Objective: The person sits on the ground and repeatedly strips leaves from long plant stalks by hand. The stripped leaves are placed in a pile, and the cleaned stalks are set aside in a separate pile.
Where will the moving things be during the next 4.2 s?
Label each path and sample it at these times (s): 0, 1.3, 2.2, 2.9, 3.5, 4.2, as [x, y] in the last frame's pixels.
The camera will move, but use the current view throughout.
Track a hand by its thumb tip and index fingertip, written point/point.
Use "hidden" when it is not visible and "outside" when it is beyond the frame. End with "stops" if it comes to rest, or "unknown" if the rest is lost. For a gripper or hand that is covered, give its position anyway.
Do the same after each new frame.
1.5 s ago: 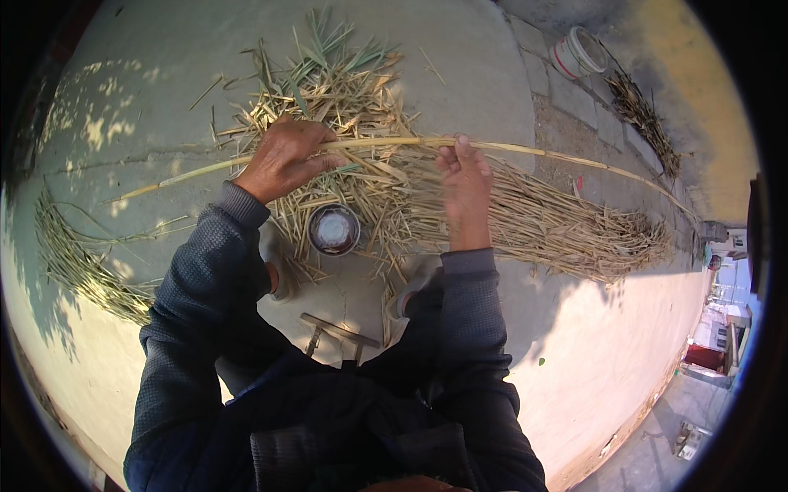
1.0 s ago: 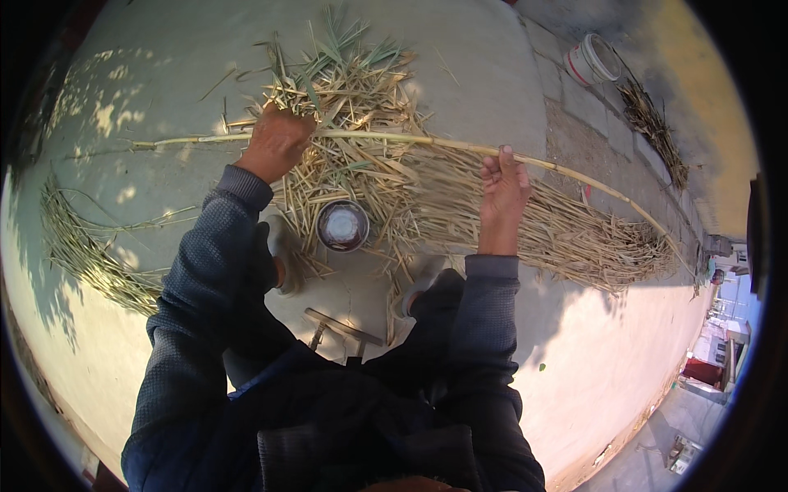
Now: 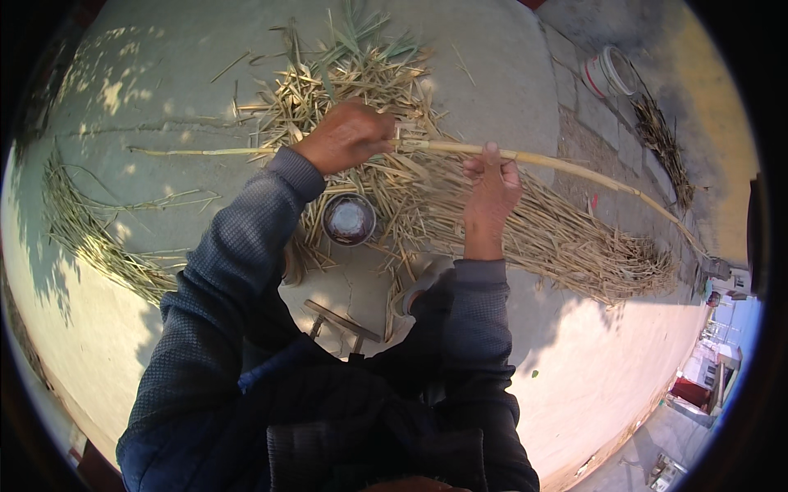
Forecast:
long plant stalk: [412, 145] [397, 134] [392, 135] [381, 137] stops
left hand: [381, 148]/[373, 136] [371, 135]/[367, 124] [377, 138]/[370, 129] [370, 145]/[359, 134] stops
right hand: [496, 147]/[489, 151] [496, 147]/[490, 148] [464, 139]/[457, 131] [468, 131]/[461, 137] [448, 148]/[442, 142] [450, 140]/[443, 135]

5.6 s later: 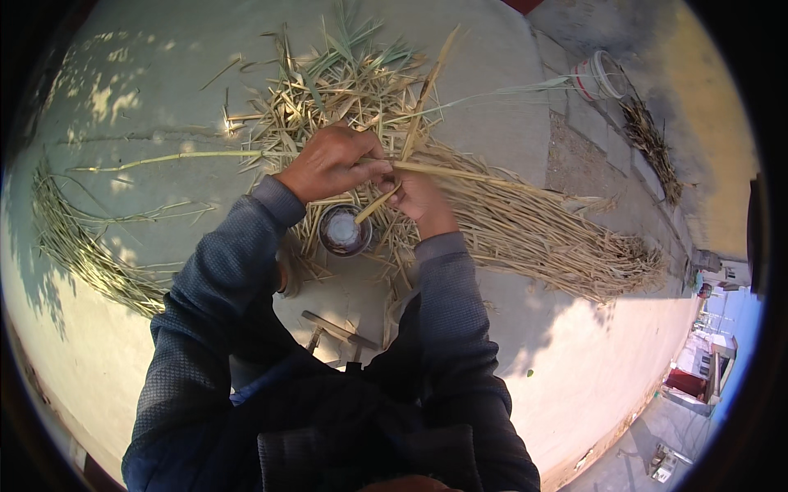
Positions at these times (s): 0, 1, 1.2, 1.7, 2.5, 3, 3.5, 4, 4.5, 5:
long plant stalk: [369, 161] [355, 139] [353, 144] [346, 160] [230, 180] [148, 197] [110, 237] [108, 269] hidden hidden
left hand: [384, 171]/[374, 159] [345, 146]/[337, 139] [345, 151]/[338, 143] [392, 161]/[384, 153] [359, 177]/[349, 170] [352, 190]/[336, 181] [210, 235]/[198, 227] [149, 297]/[143, 290] [377, 224]/[376, 216] [353, 249]/[356, 241]
right hand: [380, 163]/[378, 165] [484, 145]/[473, 153] [493, 149]/[485, 157] [411, 152]/[408, 145] [411, 150]/[427, 142] [404, 175]/[410, 157] [403, 221]/[408, 198] [390, 258]/[398, 248] [428, 208]/[431, 204] [464, 190]/[461, 190]

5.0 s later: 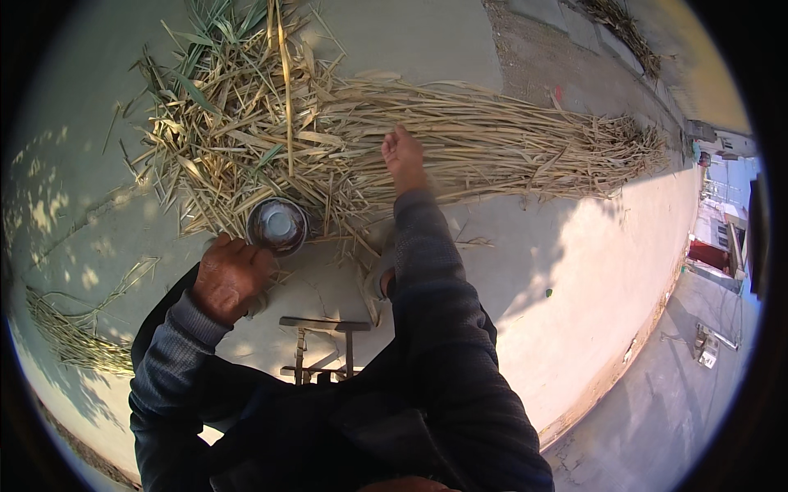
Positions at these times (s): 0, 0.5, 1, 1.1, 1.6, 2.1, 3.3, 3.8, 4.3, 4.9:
long plant stalk with green leaves: [480, 129] [570, 129] [483, 168] [480, 162] [471, 131] [471, 149] [458, 135] [479, 139] [424, 144] [292, 125]
left hand: [260, 275]/[257, 266] [245, 225]/[231, 198] [263, 202]/[246, 168] [267, 198]/[254, 174] [191, 129]/[179, 136] [301, 170]/[274, 156] [187, 185]/[156, 187] [184, 180]/[159, 175] [291, 166]/[268, 151] [212, 155]/[193, 149]
right hand: [398, 125]/[395, 127] [447, 74]/[447, 72] [307, 159]/[308, 145] [304, 158]/[303, 143] [407, 113]/[399, 115] [356, 122]/[348, 132] [471, 121]/[459, 112] [460, 118]/[457, 124] [361, 131]/[357, 139] [443, 139]/[443, 139]

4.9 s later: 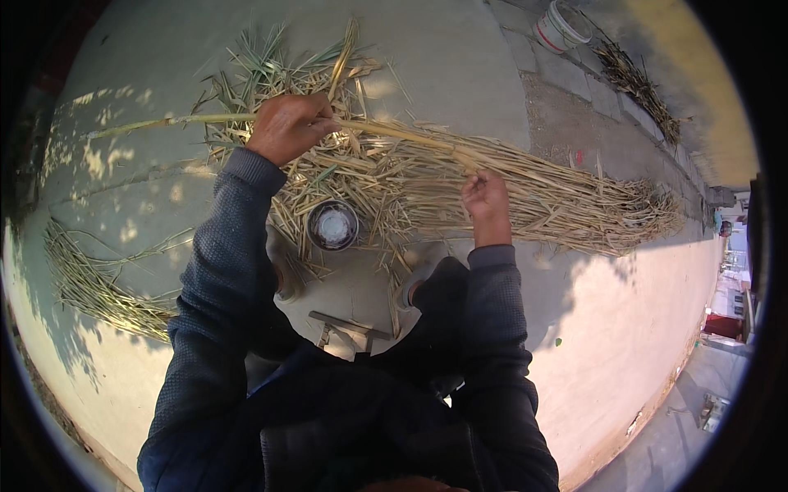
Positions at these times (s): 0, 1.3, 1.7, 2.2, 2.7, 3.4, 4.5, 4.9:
long plant stalk with green leaves: [382, 130] [395, 153] [334, 128] [324, 134] [307, 130] [298, 124] [316, 134] [324, 136]
left hand: [337, 125]/[324, 119] [351, 153]/[332, 142] [292, 134]/[275, 125] [316, 147]/[296, 140] [293, 140]/[277, 131] [279, 131]/[265, 129] [293, 130]/[283, 129] [297, 118]/[277, 100]
right hand: [476, 166]/[476, 166] [388, 141]/[382, 150] [449, 125]/[446, 134] [419, 119]/[413, 121] [385, 143]/[384, 149] [379, 138]/[383, 134] [393, 122]/[391, 126] [376, 125]/[371, 132]

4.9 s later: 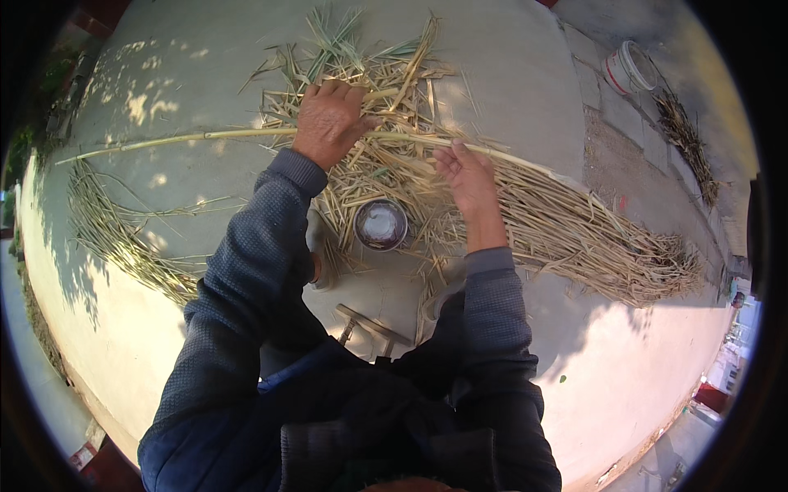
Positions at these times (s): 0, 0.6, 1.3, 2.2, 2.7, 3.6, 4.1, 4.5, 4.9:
long plant stalk with green leaves: [400, 138] [514, 138] [474, 157] [460, 180] [463, 168] [505, 182] [479, 170] [477, 152] [469, 145]
small round metal bowl: [380, 225] [380, 225] [384, 225] [375, 250] stops
left hand: [382, 115]/[363, 92] [337, 117]/[331, 111] [382, 233]/[383, 224] [376, 274]/[379, 275] [399, 249]/[396, 247] [444, 179]/[445, 163] [404, 108]/[394, 100] [464, 161]/[461, 146] [456, 157]/[457, 139]
right hand: [456, 139]/[448, 145] [505, 130]/[492, 135] [572, 187]/[564, 179] [581, 210]/[571, 202] [571, 199]/[563, 198] [565, 197]/[565, 191] [570, 193]/[564, 188] [519, 170]/[516, 162] [522, 172]/[518, 161]

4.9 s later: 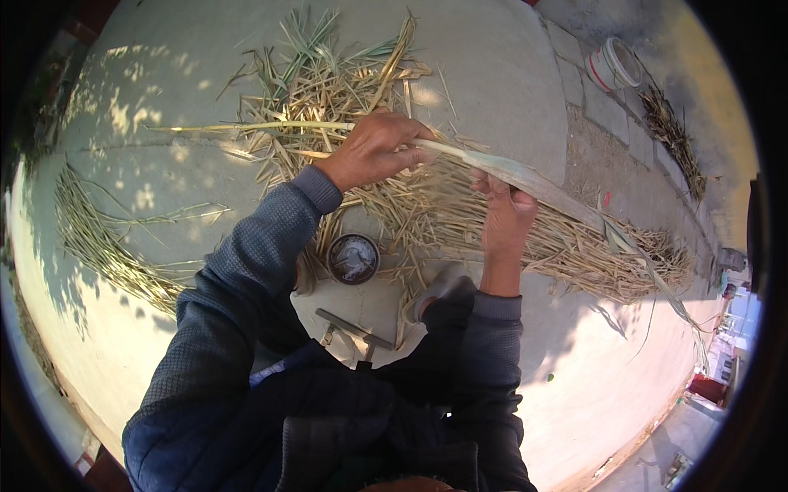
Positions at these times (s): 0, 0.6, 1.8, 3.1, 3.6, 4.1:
long plant stalk with green leaves: [437, 148] [435, 156] [423, 154] [419, 160] [407, 135] [419, 152]
left hand: [424, 160]/[425, 142] [428, 162]/[424, 152] [377, 157]/[369, 144] [403, 136]/[395, 119] [382, 139]/[376, 131] [418, 155]/[414, 149]
right hand: [494, 173]/[490, 163] [492, 172]/[487, 165] [505, 171]/[502, 171] [474, 164]/[468, 162] [507, 169]/[507, 159] [493, 172]/[490, 168]

